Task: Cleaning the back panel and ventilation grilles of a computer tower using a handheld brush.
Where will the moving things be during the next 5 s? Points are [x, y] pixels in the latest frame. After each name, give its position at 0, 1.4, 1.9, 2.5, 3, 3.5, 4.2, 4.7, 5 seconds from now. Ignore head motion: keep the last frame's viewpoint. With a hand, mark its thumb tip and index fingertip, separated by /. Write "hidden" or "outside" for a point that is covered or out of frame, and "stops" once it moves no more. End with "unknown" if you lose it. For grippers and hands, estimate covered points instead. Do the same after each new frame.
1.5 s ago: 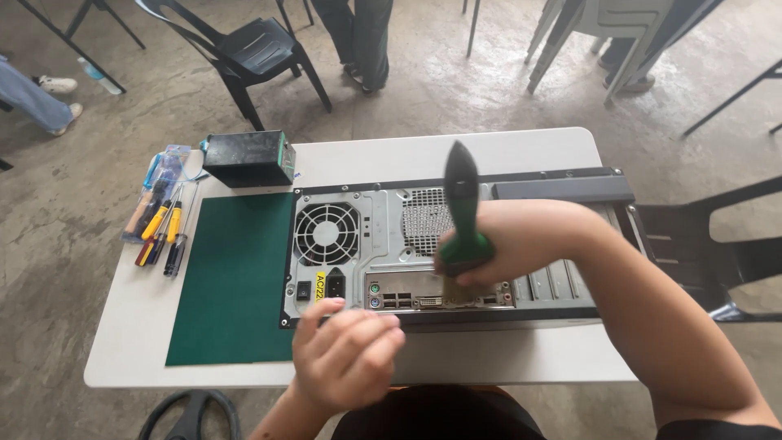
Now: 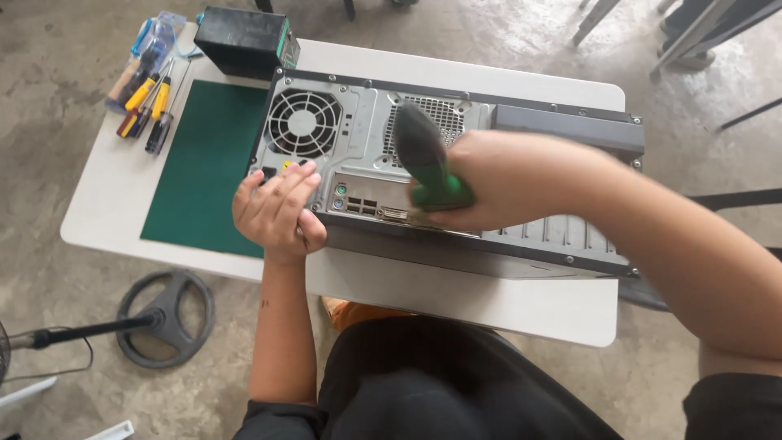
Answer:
green and black handled brush: [434, 177] [385, 242] [386, 232] [427, 215] [433, 210] [492, 191] [469, 179] [477, 235] [475, 230]
left hand: [308, 210]/[324, 176] [294, 205]/[310, 177] [299, 209]/[314, 182] [302, 212]/[319, 182] [304, 210]/[321, 182] [300, 213]/[318, 184] [292, 205]/[309, 181] stops
right hand: [417, 224]/[419, 202] [416, 264]/[425, 248] [391, 248]/[377, 220] [432, 243]/[427, 224] [428, 231]/[422, 205] [464, 236]/[493, 220] [464, 219]/[487, 215] [484, 232]/[449, 225] [462, 233]/[445, 223]

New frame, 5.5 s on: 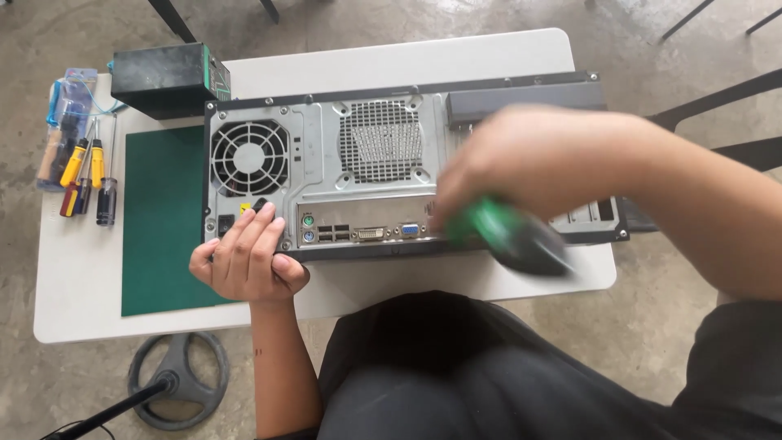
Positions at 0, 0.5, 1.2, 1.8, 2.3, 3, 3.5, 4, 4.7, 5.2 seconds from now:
green and black handled brush: [491, 225] [526, 188] [513, 244] [477, 205] [460, 247] [449, 231] [465, 204] [444, 234] [521, 226] [491, 207]
left hand: [270, 258]/[280, 223] [269, 262]/[278, 227] [270, 264]/[281, 230] [285, 266]/[291, 229] [285, 267]/[291, 230] [273, 267]/[282, 234] stops
right hand: [496, 185]/[436, 223] [497, 202]/[455, 237] [479, 244]/[452, 275] [448, 269]/[437, 200] [430, 292]/[443, 231] [425, 274]/[420, 219] [429, 234]/[407, 191] [444, 269]/[414, 237] [432, 257]/[402, 223] [436, 262]/[417, 211]

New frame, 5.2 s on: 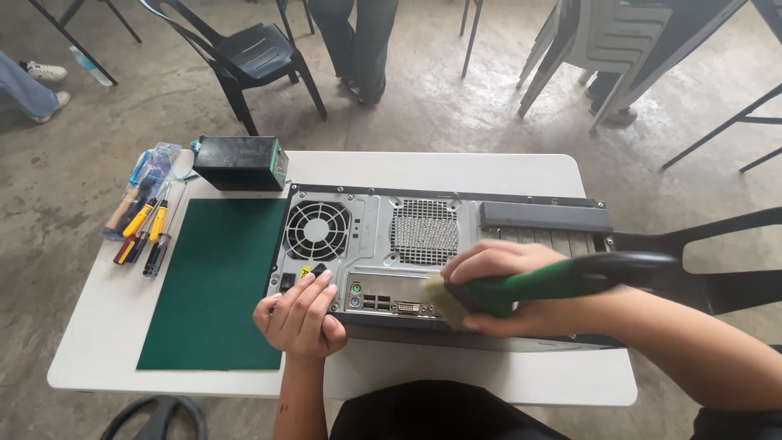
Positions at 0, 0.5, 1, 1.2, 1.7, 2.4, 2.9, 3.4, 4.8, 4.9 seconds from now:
green and black handled brush: [519, 287] [498, 270] [484, 287] [478, 307] [472, 295] [496, 300] [484, 311] [509, 320] [450, 301] [434, 299]
left hand: [324, 317]/[333, 289] [327, 315]/[338, 289] [329, 316]/[337, 289] [329, 317]/[336, 290] [330, 316]/[337, 290] [326, 310]/[335, 290] [379, 223]/[382, 192] [454, 200]/[436, 196] stops
right hand: [470, 331]/[456, 284] [459, 316]/[454, 261] [456, 336]/[451, 290] [465, 346]/[447, 298] [457, 336]/[442, 288] [476, 349]/[454, 308] [476, 345]/[460, 316] [505, 349]/[462, 333] [430, 346]/[417, 309] [434, 353]/[429, 313]

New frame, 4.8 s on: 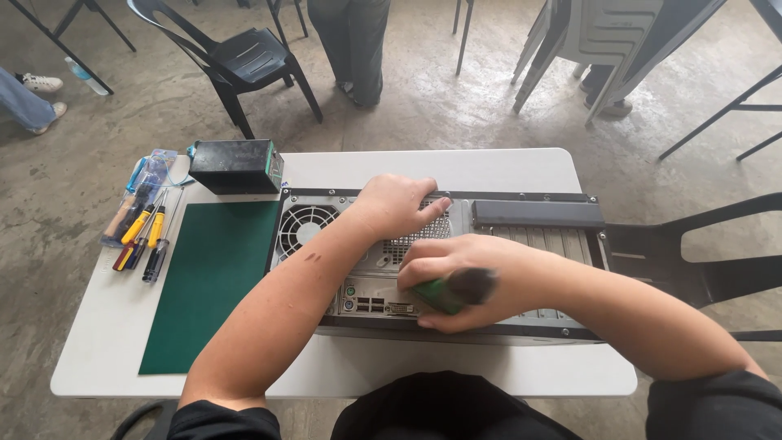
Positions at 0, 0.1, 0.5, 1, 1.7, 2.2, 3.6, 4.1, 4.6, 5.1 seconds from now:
green and black handled brush: [445, 292] [429, 291] [428, 299] [427, 311] [419, 310] [435, 313] [425, 310] [437, 332] [470, 264] [469, 266]
left hand: [446, 199]/[431, 194] [447, 198]/[430, 195] [448, 202]/[421, 201] [447, 203]/[422, 201] [448, 203]/[422, 201] [448, 204]/[423, 200] [447, 199]/[430, 195] [447, 200]/[429, 195] [435, 198]/[430, 182] [413, 183]/[411, 177]
right hand: [425, 336]/[413, 301] [430, 343]/[425, 305] [432, 347]/[436, 307] [418, 338]/[415, 300] [426, 351]/[432, 305] [427, 351]/[426, 307] [436, 337]/[414, 290] [445, 371]/[401, 323] [438, 299]/[406, 255] [446, 299]/[433, 290]

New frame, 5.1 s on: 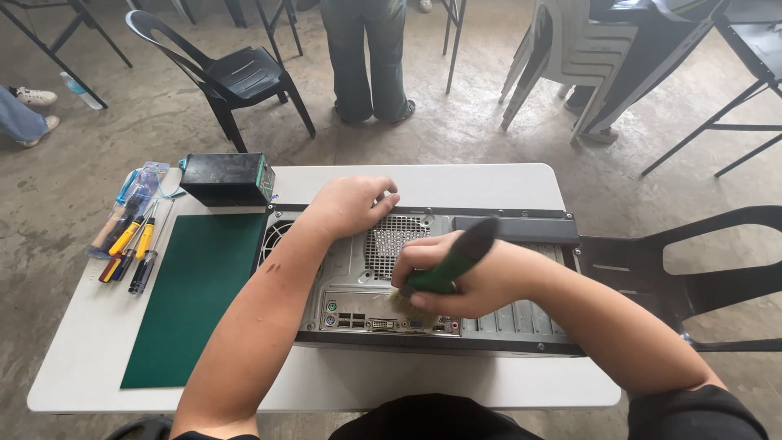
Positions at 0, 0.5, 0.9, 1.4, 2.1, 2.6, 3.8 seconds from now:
green and black handled brush: [441, 274] [440, 269] [441, 253] [442, 267] [441, 272] [439, 287] [445, 273]
right hand: [419, 305]/[408, 297] [411, 288]/[408, 282] [415, 274]/[406, 263] [429, 290]/[430, 289] [418, 288]/[406, 282] [418, 308]/[406, 303] [404, 279]/[388, 249]

